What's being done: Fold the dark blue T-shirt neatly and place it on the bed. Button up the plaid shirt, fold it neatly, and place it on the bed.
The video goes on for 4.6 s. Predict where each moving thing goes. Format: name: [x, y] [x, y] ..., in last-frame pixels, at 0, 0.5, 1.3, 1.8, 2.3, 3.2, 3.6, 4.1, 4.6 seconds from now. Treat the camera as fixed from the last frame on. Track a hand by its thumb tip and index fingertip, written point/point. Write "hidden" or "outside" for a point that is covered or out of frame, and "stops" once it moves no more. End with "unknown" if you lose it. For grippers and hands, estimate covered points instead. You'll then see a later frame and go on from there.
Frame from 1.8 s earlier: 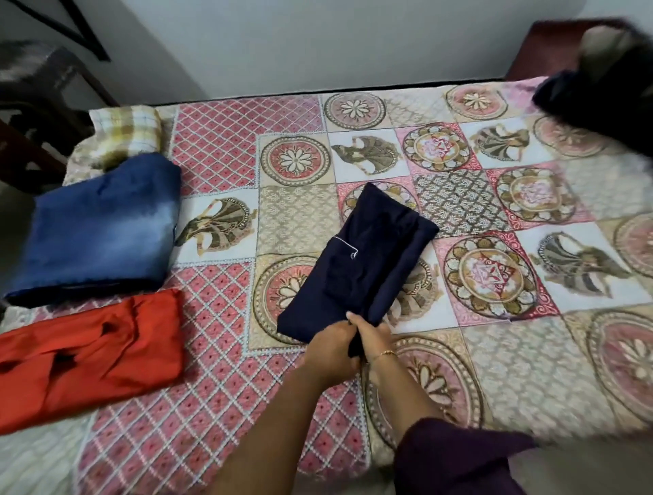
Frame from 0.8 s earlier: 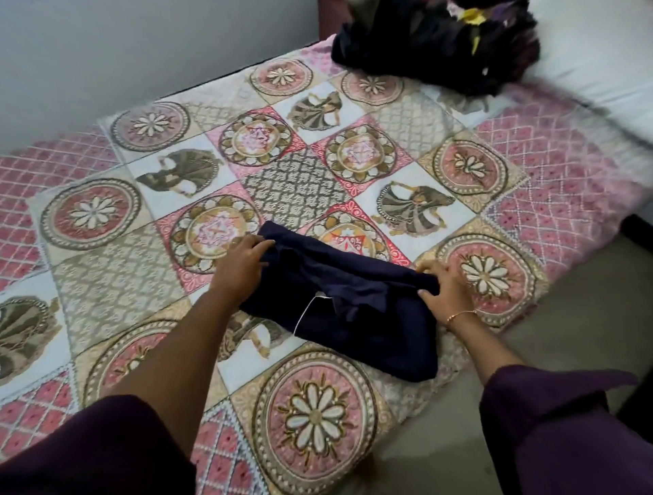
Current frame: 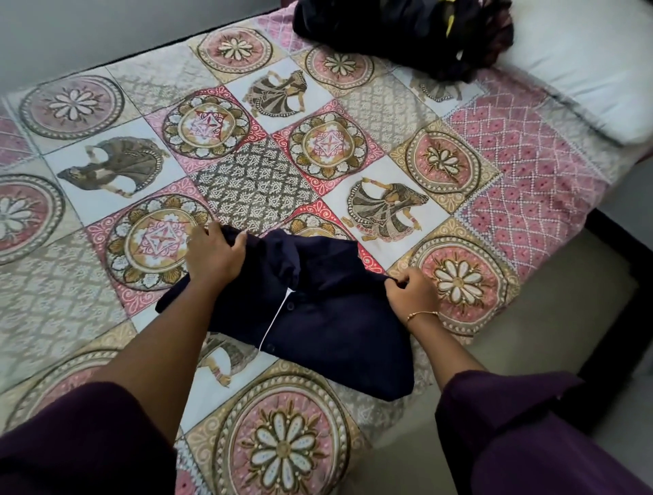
dark blue T-shirt: [311, 306] [309, 314] outside outside outside outside outside hidden hidden
left hand: [242, 230]/[215, 225] [239, 244]/[231, 248] outside outside outside unknown
right hand: [389, 280]/[397, 285] [378, 284]/[389, 281] outside outside outside outside unknown

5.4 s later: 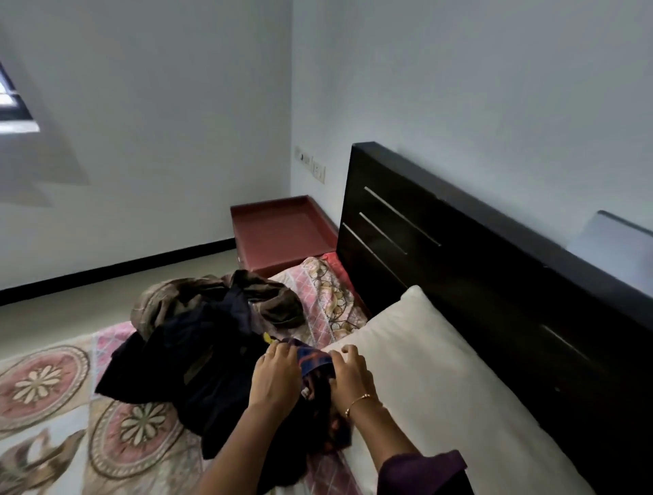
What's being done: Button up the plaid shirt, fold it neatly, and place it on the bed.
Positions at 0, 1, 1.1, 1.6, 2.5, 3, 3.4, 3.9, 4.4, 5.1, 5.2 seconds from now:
navy and orange plaid shirt: [321, 398] [298, 426] [270, 473] hidden hidden hidden hidden hidden hidden hidden hidden
left hand: [301, 385]/[297, 366] [271, 306]/[266, 301] [242, 279]/[236, 272] unknown
right hand: [335, 374]/[330, 345] [302, 288]/[278, 268] [281, 260]/[251, 232] unknown

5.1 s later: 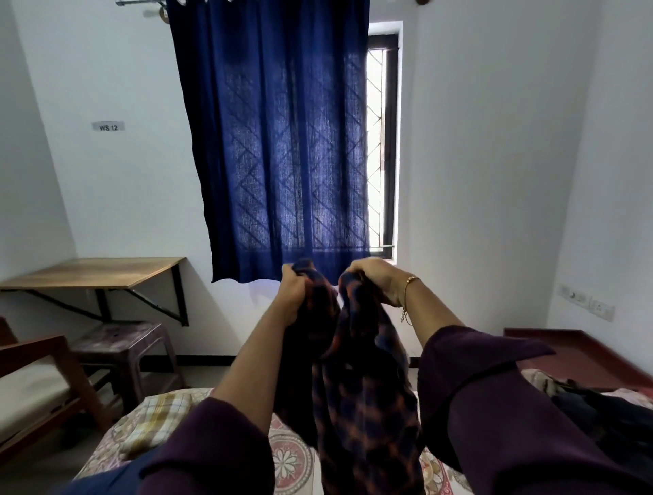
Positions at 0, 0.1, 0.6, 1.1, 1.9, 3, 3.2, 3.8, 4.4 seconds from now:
navy and orange plaid shirt: [352, 383] [347, 369] [323, 348] [325, 359] [302, 368] [351, 372] [328, 375] [326, 382] [361, 476]
left hand: [312, 265]/[320, 278] [315, 254]/[323, 254] [318, 237]/[308, 236] [317, 235]/[327, 248] [242, 229]/[252, 232] [295, 247]/[299, 261] [294, 237]/[295, 250] [277, 238]/[258, 255] [345, 383]/[341, 385]
right hand: [349, 277]/[347, 284] [352, 281]/[343, 282] [359, 251]/[350, 242] [332, 232]/[351, 204] [343, 289]/[330, 286] [349, 255]/[366, 262] [371, 278]/[372, 269] [359, 260]/[351, 267] [380, 399]/[377, 393]

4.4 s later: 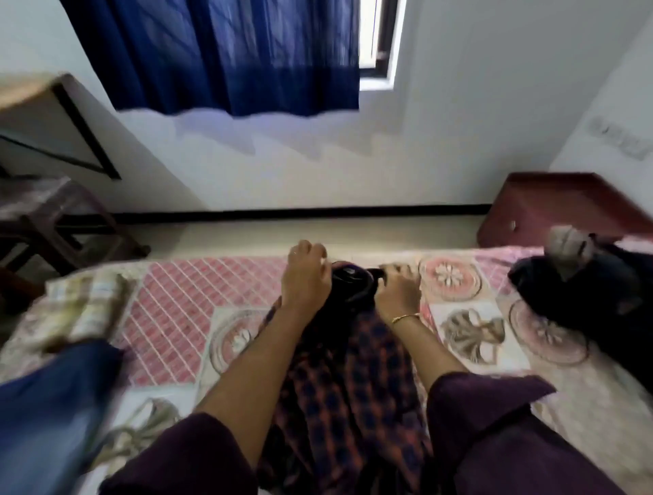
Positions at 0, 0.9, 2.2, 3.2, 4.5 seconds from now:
navy and orange plaid shirt: [352, 393] [333, 380] [331, 394] [329, 395] [328, 386]
left hand: [329, 277]/[323, 278] [331, 324]/[329, 323] [333, 348]/[329, 346] [323, 336]/[321, 335] [324, 332]/[323, 328]
right hand: [379, 294]/[374, 283] [338, 327]/[338, 321] [346, 331]/[345, 327] [345, 328]/[344, 328] [332, 330]/[332, 327]

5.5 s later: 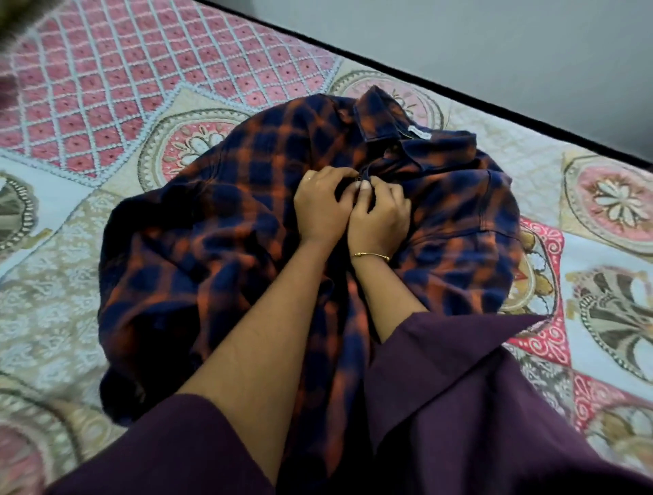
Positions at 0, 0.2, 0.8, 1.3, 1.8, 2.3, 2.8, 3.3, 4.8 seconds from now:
navy and orange plaid shirt: [316, 276] [322, 276] [340, 388] outside outside outside outside outside outside
left hand: [352, 179]/[350, 172] [348, 180]/[349, 172] [395, 247]/[409, 250] [503, 308]/[500, 303] [523, 310]/[540, 324] [554, 321]/[589, 337] [574, 338]/[574, 350] [468, 355]/[557, 372] [473, 345]/[522, 348]
right hand: [364, 182]/[364, 178] [380, 184]/[374, 174] [408, 241]/[399, 221] [506, 309]/[484, 284] [530, 322]/[561, 330] [526, 318]/[552, 338] [595, 288]/[650, 325] [499, 313]/[514, 289] [533, 332]/[557, 229]

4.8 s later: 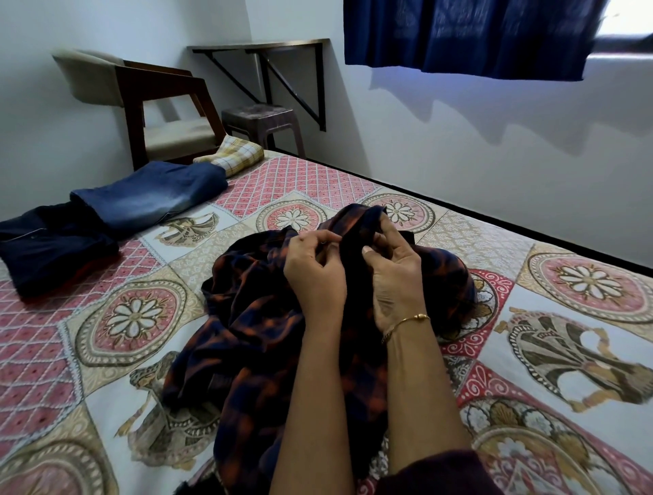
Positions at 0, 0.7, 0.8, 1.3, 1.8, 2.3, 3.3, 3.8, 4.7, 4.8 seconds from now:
left hand: [330, 245]/[339, 238] [344, 269]/[352, 262] [349, 269]/[353, 264] [351, 259]/[353, 258] [356, 264]/[354, 263] [349, 262]/[349, 264] [344, 247]/[347, 239] [348, 246]/[343, 236] [349, 253]/[350, 247] [352, 255]/[354, 247]
right hand: [359, 248]/[375, 213] [351, 258]/[361, 248] [351, 261]/[360, 254] [359, 255]/[369, 254] [362, 249]/[373, 252] [363, 249]/[386, 245] [357, 242]/[375, 227] [356, 245]/[384, 226] [351, 249]/[368, 239] [354, 247]/[369, 239]

